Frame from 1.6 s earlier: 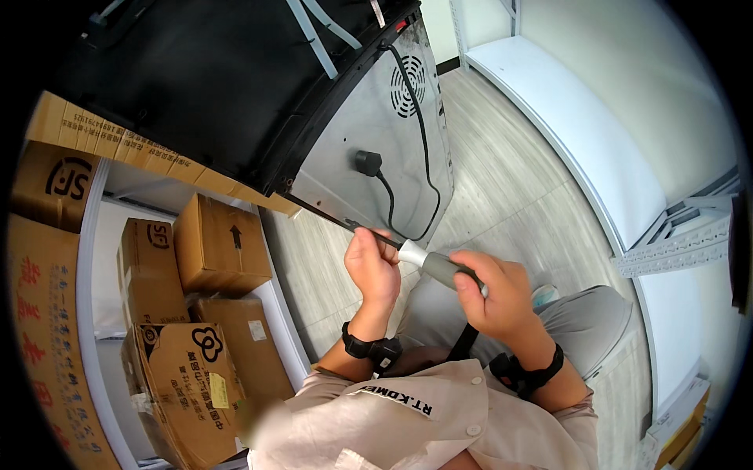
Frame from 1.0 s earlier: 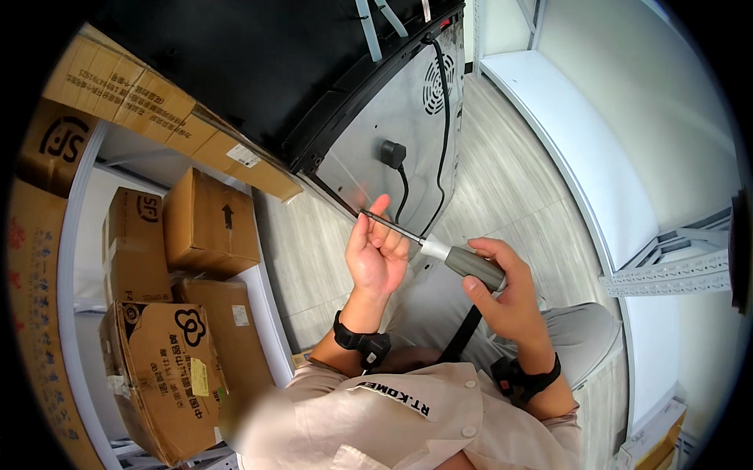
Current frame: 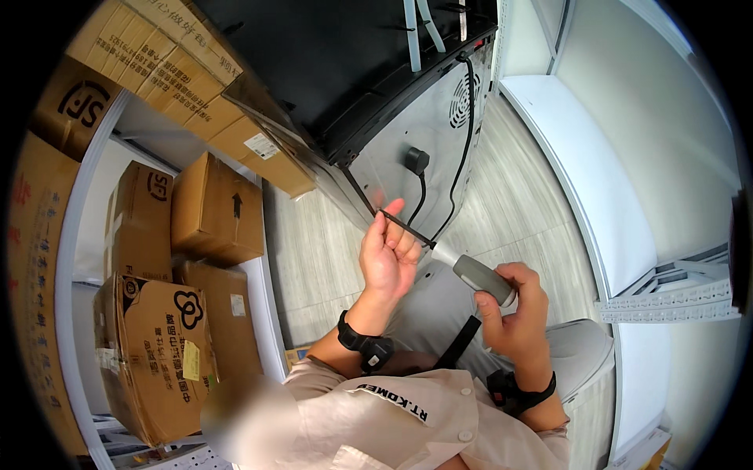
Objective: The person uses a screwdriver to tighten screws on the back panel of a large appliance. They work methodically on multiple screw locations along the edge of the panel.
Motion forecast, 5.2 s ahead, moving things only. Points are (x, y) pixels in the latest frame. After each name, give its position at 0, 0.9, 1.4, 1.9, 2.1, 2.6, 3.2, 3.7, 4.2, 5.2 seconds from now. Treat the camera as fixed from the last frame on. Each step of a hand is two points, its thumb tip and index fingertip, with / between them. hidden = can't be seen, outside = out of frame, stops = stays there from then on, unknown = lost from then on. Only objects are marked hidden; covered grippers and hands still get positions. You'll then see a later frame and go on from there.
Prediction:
gray-handled screwdriver: (446, 254) (439, 268) (507, 256) (519, 275) (520, 278) (504, 277) (523, 281) (538, 278) (492, 285) (495, 280)
left hand: (378, 215)/(400, 202) (380, 211)/(401, 197) (396, 215)/(421, 206) (466, 261)/(497, 234) (476, 260)/(502, 240) (507, 283)/(504, 252) (484, 262)/(489, 280) (497, 284)/(501, 294) (447, 227)/(454, 230) (446, 221)/(457, 221)
right hand: (479, 293)/(498, 264) (463, 303)/(473, 281) (513, 292)/(527, 260) (486, 293)/(503, 271) (491, 284)/(497, 280) (491, 289)/(500, 292) (501, 279)/(503, 283) (502, 285)/(505, 285) (494, 295)/(498, 287) (499, 293)/(504, 283)

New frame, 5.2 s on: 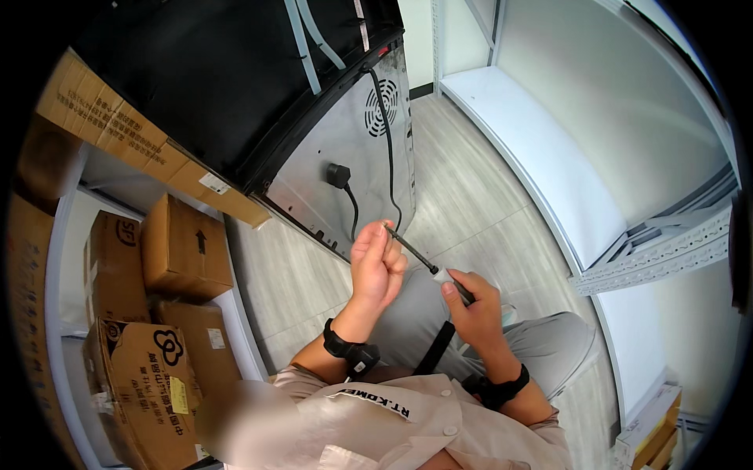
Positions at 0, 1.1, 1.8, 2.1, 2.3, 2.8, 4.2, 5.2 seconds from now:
gray-handled screwdriver: (440, 275) (381, 262) (372, 260) (370, 260) (369, 258) (376, 242) (362, 260) (368, 248)
small metal screw: (385, 226) (297, 213) (299, 208) (298, 206) (299, 208) (285, 211) (290, 210) (281, 213)
left hand: (379, 227)/(390, 225) (296, 220)/(309, 212) (298, 215)/(312, 207) (298, 215)/(312, 207) (302, 216)/(314, 206) (312, 216)/(335, 219) (306, 225)/(338, 229) (332, 229)/(356, 229)
right hand: (446, 286)/(451, 276) (411, 297)/(413, 272) (401, 301)/(401, 273) (398, 301)/(399, 274) (399, 294)/(404, 268) (424, 299)/(435, 254) (405, 316)/(409, 288) (414, 289)/(434, 258)

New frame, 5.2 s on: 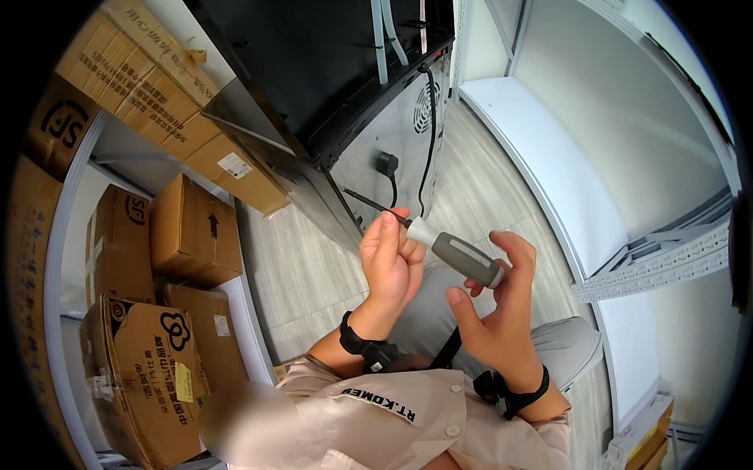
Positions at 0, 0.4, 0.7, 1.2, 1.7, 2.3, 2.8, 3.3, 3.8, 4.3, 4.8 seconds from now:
gray-handled screwdriver: (422, 233) (418, 236) (424, 231) (424, 232) (421, 234) (421, 239) (484, 246) (478, 279) (459, 287) (466, 286) (489, 278)
left hand: (381, 214)/(404, 216) (379, 215)/(403, 211) (389, 213)/(407, 222) (383, 215)/(404, 216) (355, 202)/(381, 194) (343, 196)/(366, 182) (405, 216)/(437, 223) (453, 240)/(472, 258) (455, 252)/(475, 270) (457, 257)/(474, 272) (471, 268)/(473, 280)
right hand: (469, 271)/(489, 243) (487, 248)/(464, 246) (477, 263)/(478, 234) (472, 254)/(461, 249) (454, 274)/(459, 240) (452, 279)/(459, 245) (501, 278)/(512, 252) (456, 296)/(463, 287) (456, 297)/(460, 280) (463, 296)/(467, 280) (479, 277)/(484, 274)

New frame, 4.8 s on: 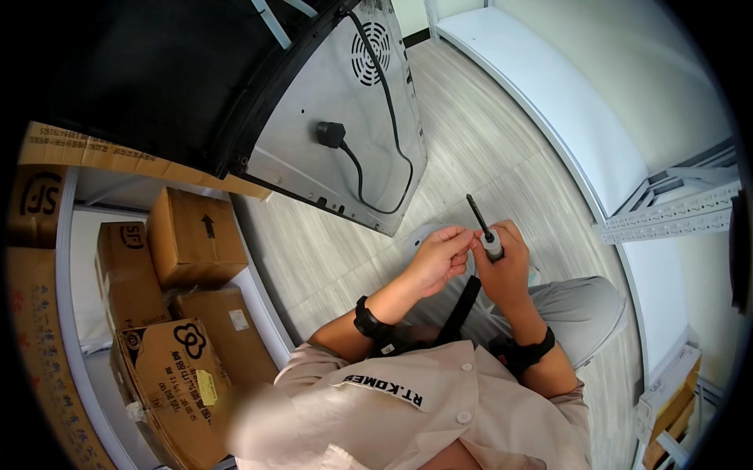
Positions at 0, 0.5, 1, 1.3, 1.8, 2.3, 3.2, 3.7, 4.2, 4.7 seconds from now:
gray-handled screwdriver: (489, 240) (483, 241) (467, 243) (464, 249) (457, 247) (451, 252) (399, 238) (395, 233) stops
small metal screw: hidden hidden (414, 199) (412, 205) (403, 201) (400, 205) (329, 202) stops
left hand: (467, 229)/(471, 243) (465, 229)/(468, 234) (408, 201)/(414, 200) (409, 205)/(415, 205) (397, 202)/(402, 200) (395, 205)/(402, 204) (325, 207)/(334, 203) (328, 209)/(338, 199) (335, 206)/(346, 203) (341, 211)/(354, 207)
right hand: (477, 239)/(483, 235) (475, 247)/(478, 228) (467, 253)/(472, 238) (467, 259)/(469, 242) (459, 258)/(459, 241) (454, 267)/(453, 248) (429, 269)/(432, 252) (433, 255)/(432, 233) (443, 255)/(452, 221) (440, 250)/(442, 223)

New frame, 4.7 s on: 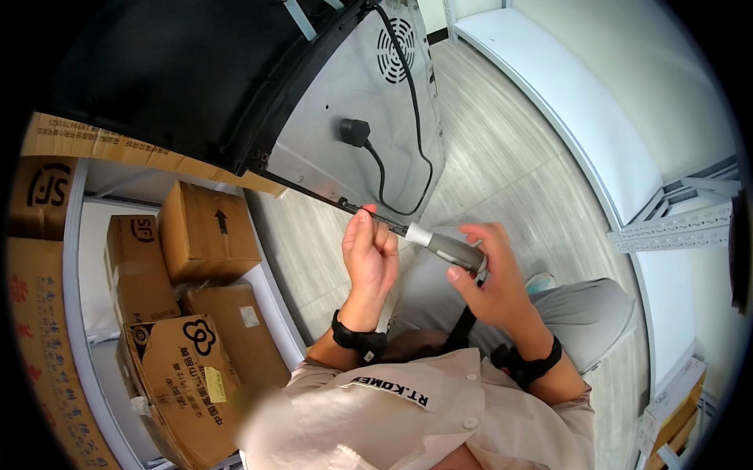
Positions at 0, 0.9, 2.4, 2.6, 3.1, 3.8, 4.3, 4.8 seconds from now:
gray-handled screwdriver: (419, 235) (415, 235) (471, 257) (472, 257) (474, 261) (494, 252) (502, 251) (469, 257)
left hand: (361, 212)/(373, 209) (356, 208)/(372, 211) (448, 213)/(486, 238) (459, 219)/(490, 243) (465, 225)/(498, 248) (462, 237)/(481, 247) (466, 245)/(484, 244) (405, 203)/(413, 203)
right hand: (462, 257)/(465, 230) (458, 263)/(458, 234) (473, 268)/(477, 251) (473, 271)/(476, 250) (476, 275)/(478, 255) (479, 259)/(484, 247) (476, 254)/(483, 247) (466, 266)/(474, 249)

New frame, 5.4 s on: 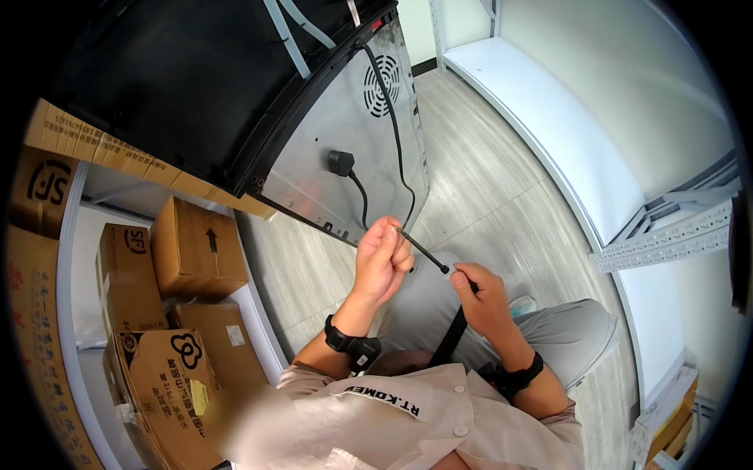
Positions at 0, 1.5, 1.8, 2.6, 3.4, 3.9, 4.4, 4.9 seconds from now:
gray-handled screwdriver: (449, 273) (407, 272) (402, 265) (395, 259) (397, 255) (400, 250) (396, 258) (395, 258)
small metal screw: (397, 227) (339, 230) (332, 226) stops
left hand: (390, 227)/(398, 229) (335, 233)/(345, 233) (330, 232)/(338, 231) (327, 231)/(333, 231) (348, 233)/(364, 232) stops
right hand: (455, 276)/(456, 270) (437, 299)/(429, 288) (432, 293)/(430, 281) (427, 290)/(427, 274) (451, 262)/(444, 248) (438, 274)/(443, 246) (448, 260)/(432, 264) (433, 283)/(434, 275)

